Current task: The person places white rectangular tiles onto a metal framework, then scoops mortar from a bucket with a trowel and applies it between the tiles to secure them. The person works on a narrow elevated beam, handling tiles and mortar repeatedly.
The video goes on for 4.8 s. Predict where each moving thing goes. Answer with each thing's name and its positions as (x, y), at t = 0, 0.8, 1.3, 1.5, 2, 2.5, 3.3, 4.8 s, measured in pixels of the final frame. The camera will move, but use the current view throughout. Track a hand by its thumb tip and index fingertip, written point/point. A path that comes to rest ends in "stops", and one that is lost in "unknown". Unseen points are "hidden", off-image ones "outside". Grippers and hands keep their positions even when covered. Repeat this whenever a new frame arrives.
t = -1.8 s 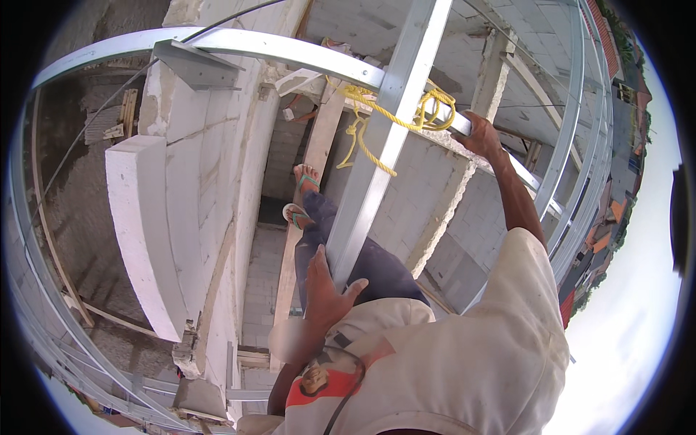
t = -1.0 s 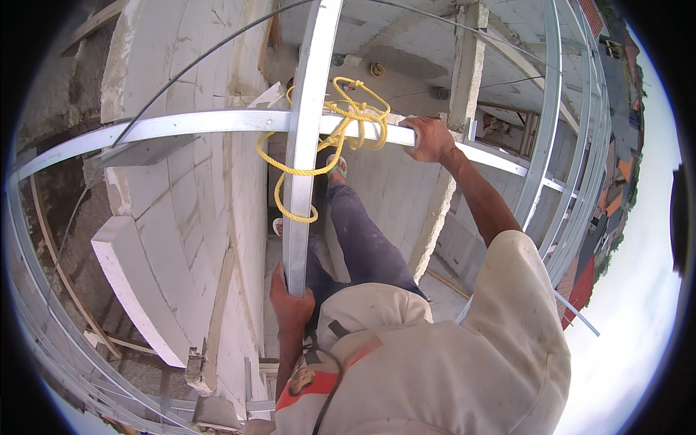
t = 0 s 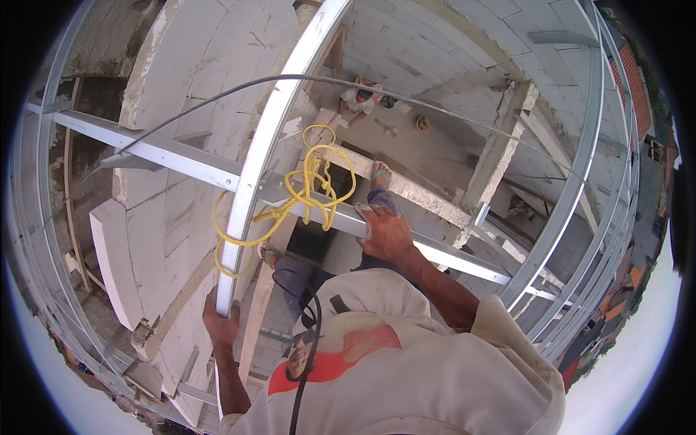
left hand: (231, 306)/(219, 288) (269, 136)/(247, 129) (259, 139)/(240, 136) (256, 142)/(237, 140) (248, 147)/(231, 143) (246, 156)/(233, 155) (249, 156)/(232, 155) (286, 139)/(259, 131)
right hand: (361, 237)/(361, 206) (350, 234)/(349, 210) (452, 144)/(449, 147) (456, 139)/(453, 141) (453, 135)/(449, 136) (449, 123)/(446, 125) (445, 121)/(443, 123) (461, 170)/(444, 164)

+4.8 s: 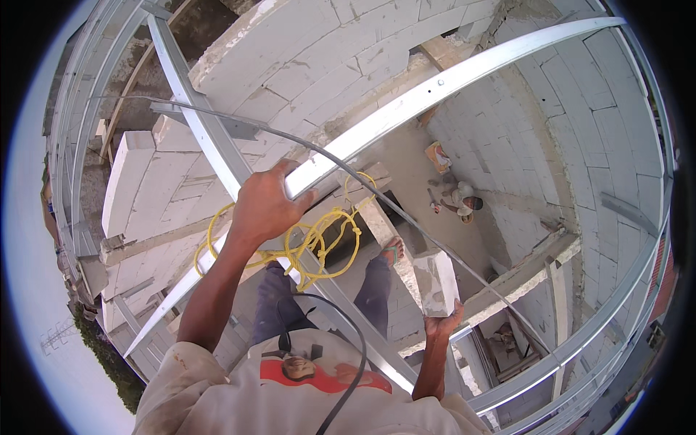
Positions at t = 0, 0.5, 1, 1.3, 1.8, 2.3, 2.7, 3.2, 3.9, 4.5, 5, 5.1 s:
small white block: (436, 283) (461, 308) (129, 279) (136, 283) (123, 268) (116, 269) (116, 265) (125, 267) (129, 273) (106, 258) (102, 251) (104, 243)
long white block: (126, 183) (126, 183) (126, 183) (126, 183) (126, 183) (126, 183) (126, 183) (124, 193) (139, 175) (100, 202) stops
left hand: (311, 195)/(294, 169) (328, 189)/(309, 153) (134, 274)/(146, 232) (125, 298)/(130, 269) (119, 281)/(123, 258) (114, 281)/(117, 257) (117, 280)/(118, 259) (119, 280)/(123, 262) (123, 284)/(127, 267) (109, 267)/(112, 244) (118, 256)/(130, 244) (130, 264)/(139, 258)
right hand: (459, 299)/(449, 283) (496, 361)/(497, 306) (164, 311)/(135, 248) (224, 287)/(199, 256) (232, 276)/(222, 260) (246, 270)/(236, 254) (226, 287)/(229, 254) (135, 189)/(111, 182) (149, 159)/(138, 150) (110, 255)/(108, 219) (109, 246)/(101, 228) (111, 238)/(102, 223)

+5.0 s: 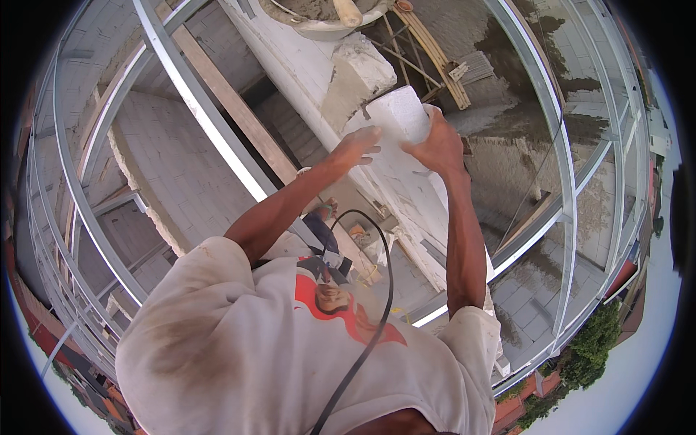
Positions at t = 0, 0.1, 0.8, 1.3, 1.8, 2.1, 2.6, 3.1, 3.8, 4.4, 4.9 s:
small white block: (399, 117) (408, 122) (395, 112) (396, 112) (399, 111) (414, 123) (410, 120) (392, 137) (410, 196) (430, 255) (489, 335)
left hand: (373, 128)/(377, 130) (353, 141)/(348, 130) (256, 148)/(251, 137) (252, 149)/(250, 143) (245, 147)/(241, 143) (247, 148)/(243, 142) (301, 154)/(304, 138) (325, 161)/(328, 147) (323, 178)/(329, 162) (265, 180)/(255, 170) (269, 186)/(256, 176)
right hand: (405, 146)/(429, 109) (410, 141)/(432, 105) (401, 136)/(421, 104) (389, 134)/(422, 98) (384, 130)/(418, 96) (414, 167)/(467, 150) (397, 162)/(436, 137) (386, 165)/(418, 137) (407, 214)/(421, 195) (423, 266)/(427, 251) (480, 336)/(477, 340)

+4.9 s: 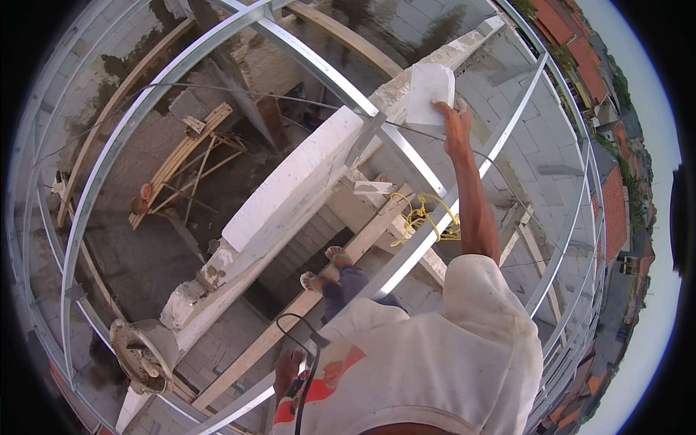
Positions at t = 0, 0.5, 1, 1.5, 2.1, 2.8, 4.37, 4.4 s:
small white block: (430, 95) (403, 81) (395, 82) (393, 80) (398, 81) (404, 80) (289, 163) (290, 164)
left hand: (299, 350)/(295, 355) (297, 353)/(293, 359) (292, 351)/(288, 359) (298, 350)/(294, 355) (302, 346)/(298, 349) (302, 344)/(297, 348) (266, 297)/(235, 298) (260, 286)/(227, 288)
right hand: (434, 103)/(445, 98) (397, 90)/(419, 78) (391, 98)/(410, 82) (389, 98)/(413, 76) (397, 86)/(418, 70) (400, 86)/(419, 73) (314, 170)/(301, 122) (314, 171)/(300, 123)

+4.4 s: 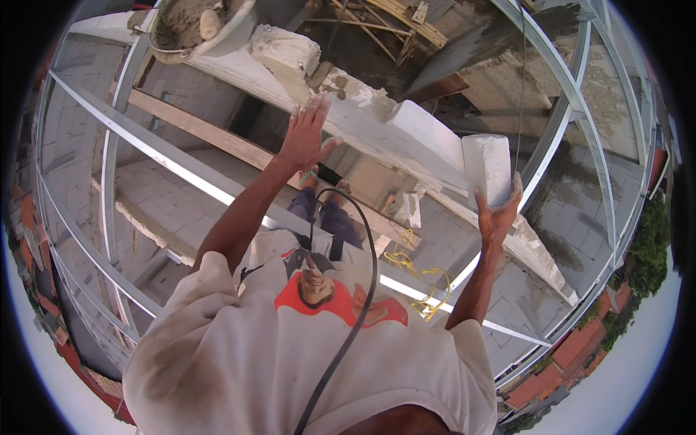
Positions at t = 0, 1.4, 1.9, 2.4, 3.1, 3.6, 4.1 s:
small white block: (487, 171) (478, 159) (474, 159) (469, 153) (457, 148) stops
left hand: (337, 142)/(325, 103) (329, 138)/(326, 103) (250, 172)/(240, 147) (211, 173)/(189, 182) (215, 174)/(202, 180) (218, 177)/(206, 178) (211, 177)/(202, 180)
right hand: (478, 191)/(517, 176) (472, 188)/(508, 161) (474, 191)/(498, 151) (467, 187)/(494, 138) (460, 154)/(488, 122) (467, 126)/(489, 121) (209, 32)/outside

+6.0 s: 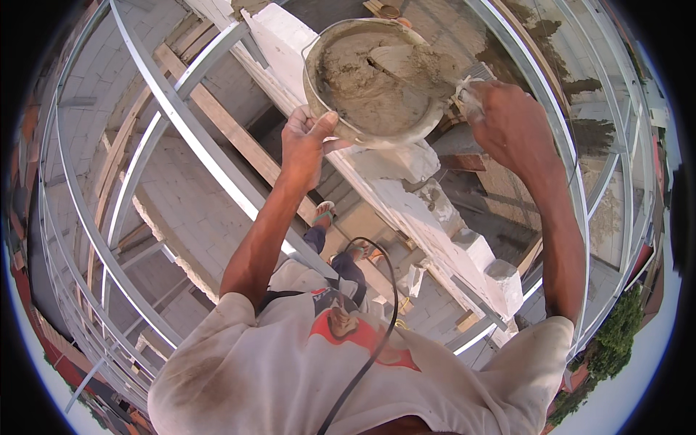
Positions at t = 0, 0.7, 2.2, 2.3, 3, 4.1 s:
wooden-handled trowel: (419, 71) (419, 79) (402, 118) (410, 121) (459, 214) (441, 232)
left hand: (334, 111)/(331, 110) (336, 111)/(333, 109) (327, 110)/(325, 109) (326, 110)/(324, 108) (319, 108)/(318, 104) (303, 104)/(307, 93)
right hand: (477, 111)/(481, 110) (470, 114)/(470, 108) (415, 148)/(418, 134) (424, 156)/(427, 142) (456, 245)/(461, 240) (419, 251)/(422, 251)

